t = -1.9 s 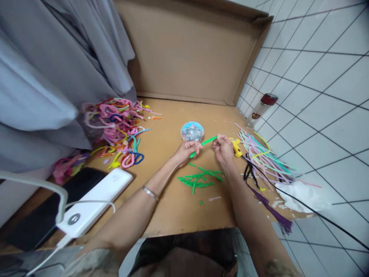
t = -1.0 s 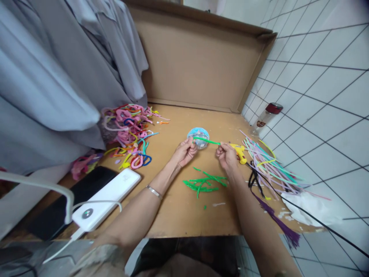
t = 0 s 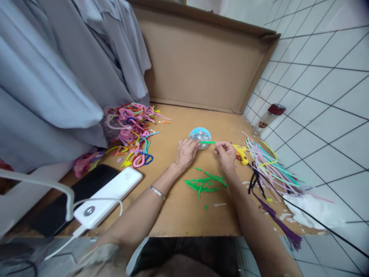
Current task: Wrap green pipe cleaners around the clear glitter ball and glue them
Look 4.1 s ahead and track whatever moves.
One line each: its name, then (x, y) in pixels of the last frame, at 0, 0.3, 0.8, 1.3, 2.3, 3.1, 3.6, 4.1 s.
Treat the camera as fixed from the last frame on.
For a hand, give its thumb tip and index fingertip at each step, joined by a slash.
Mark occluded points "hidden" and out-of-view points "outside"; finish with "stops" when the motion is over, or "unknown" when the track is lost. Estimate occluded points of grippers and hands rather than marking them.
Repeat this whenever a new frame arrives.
green pipe cleaner: (204, 142) (203, 141) (205, 144) (203, 143) (204, 142) (204, 142) (201, 136) (200, 130)
left hand: (199, 144)/(201, 142) (196, 143)/(199, 144) (199, 147)/(201, 148) (197, 146)/(200, 147) (194, 143)/(196, 145) (199, 142)/(196, 147) (193, 135)/(192, 138) (191, 131)/(192, 133)
right hand: (216, 143)/(217, 147) (211, 145)/(209, 147) (210, 147)/(211, 139) (216, 150)/(210, 148) (218, 148)/(213, 146) (215, 146)/(213, 144) (215, 139)/(211, 138) (213, 136)/(209, 134)

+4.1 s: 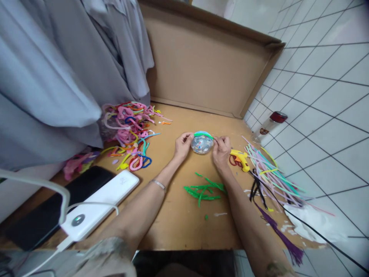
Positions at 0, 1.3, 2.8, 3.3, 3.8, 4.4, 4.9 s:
left hand: (193, 135)/(194, 136) (192, 139)/(193, 141) (198, 141)/(197, 142) (199, 139)/(197, 139) (194, 138)/(199, 139) (204, 149)/(200, 138) (202, 151)/(198, 135)
right hand: (216, 141)/(211, 138) (214, 142)/(212, 142) (211, 146)/(210, 147) (211, 145)/(209, 147) (209, 144)/(207, 145) (208, 143)/(206, 144) (211, 143)/(210, 141)

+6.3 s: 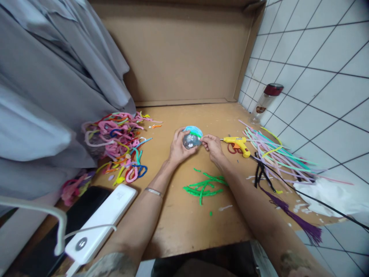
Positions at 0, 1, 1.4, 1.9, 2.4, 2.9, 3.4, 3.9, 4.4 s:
clear glitter ball with blue top: (192, 138) (195, 139) (196, 138) (201, 138) (199, 139) stops
left hand: (197, 148)/(190, 133) (200, 149)/(196, 134) (201, 148)/(199, 133) (202, 150)/(205, 137) (180, 135)/(182, 133) (187, 134)/(188, 136) (187, 137)/(188, 138) stops
right hand: (201, 139)/(202, 141) (204, 140)/(202, 136) (196, 131)/(201, 127) (194, 133)/(201, 127) (198, 135)/(201, 132) stops

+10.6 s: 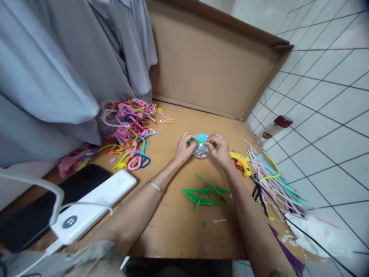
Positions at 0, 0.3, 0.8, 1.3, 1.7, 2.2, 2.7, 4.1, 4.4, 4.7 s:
left hand: (195, 142)/(197, 143) (199, 142)/(196, 143) (199, 141)/(195, 143) (195, 140)/(191, 141) (195, 140)/(191, 141) (194, 139)/(188, 140) (191, 138)/(184, 138) (206, 143)/(198, 138) (203, 148)/(193, 137) (197, 141)/(194, 138)
right hand: (205, 142)/(205, 145) (205, 144)/(203, 146) (212, 139)/(209, 141) (214, 142)/(216, 148) (211, 147)/(213, 148) (207, 144)/(211, 147) (203, 143)/(208, 146) (206, 140)/(214, 142) (209, 139)/(216, 144) (208, 139)/(216, 145)

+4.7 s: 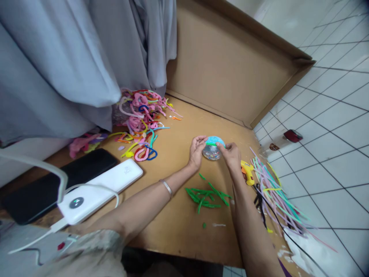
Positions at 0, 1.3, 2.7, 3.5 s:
left hand: (207, 143)/(203, 139) (209, 145)/(207, 143) (217, 158)/(217, 139) (209, 152)/(211, 137)

